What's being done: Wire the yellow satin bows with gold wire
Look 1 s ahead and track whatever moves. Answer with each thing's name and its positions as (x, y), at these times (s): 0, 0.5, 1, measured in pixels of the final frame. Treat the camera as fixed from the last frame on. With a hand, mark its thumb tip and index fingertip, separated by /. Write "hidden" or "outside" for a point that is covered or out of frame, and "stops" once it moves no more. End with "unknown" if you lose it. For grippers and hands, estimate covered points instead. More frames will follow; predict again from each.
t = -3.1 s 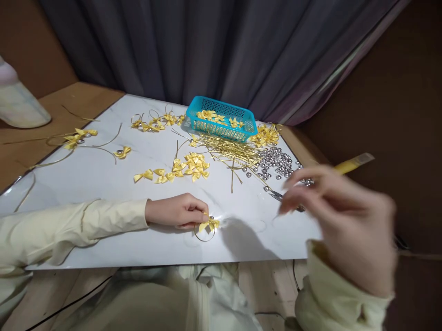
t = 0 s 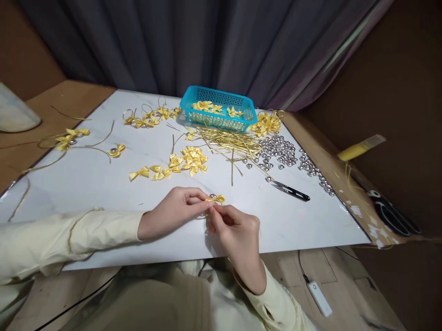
right hand: (213, 207)/(208, 213) (228, 209)/(233, 204) (226, 209)/(227, 216)

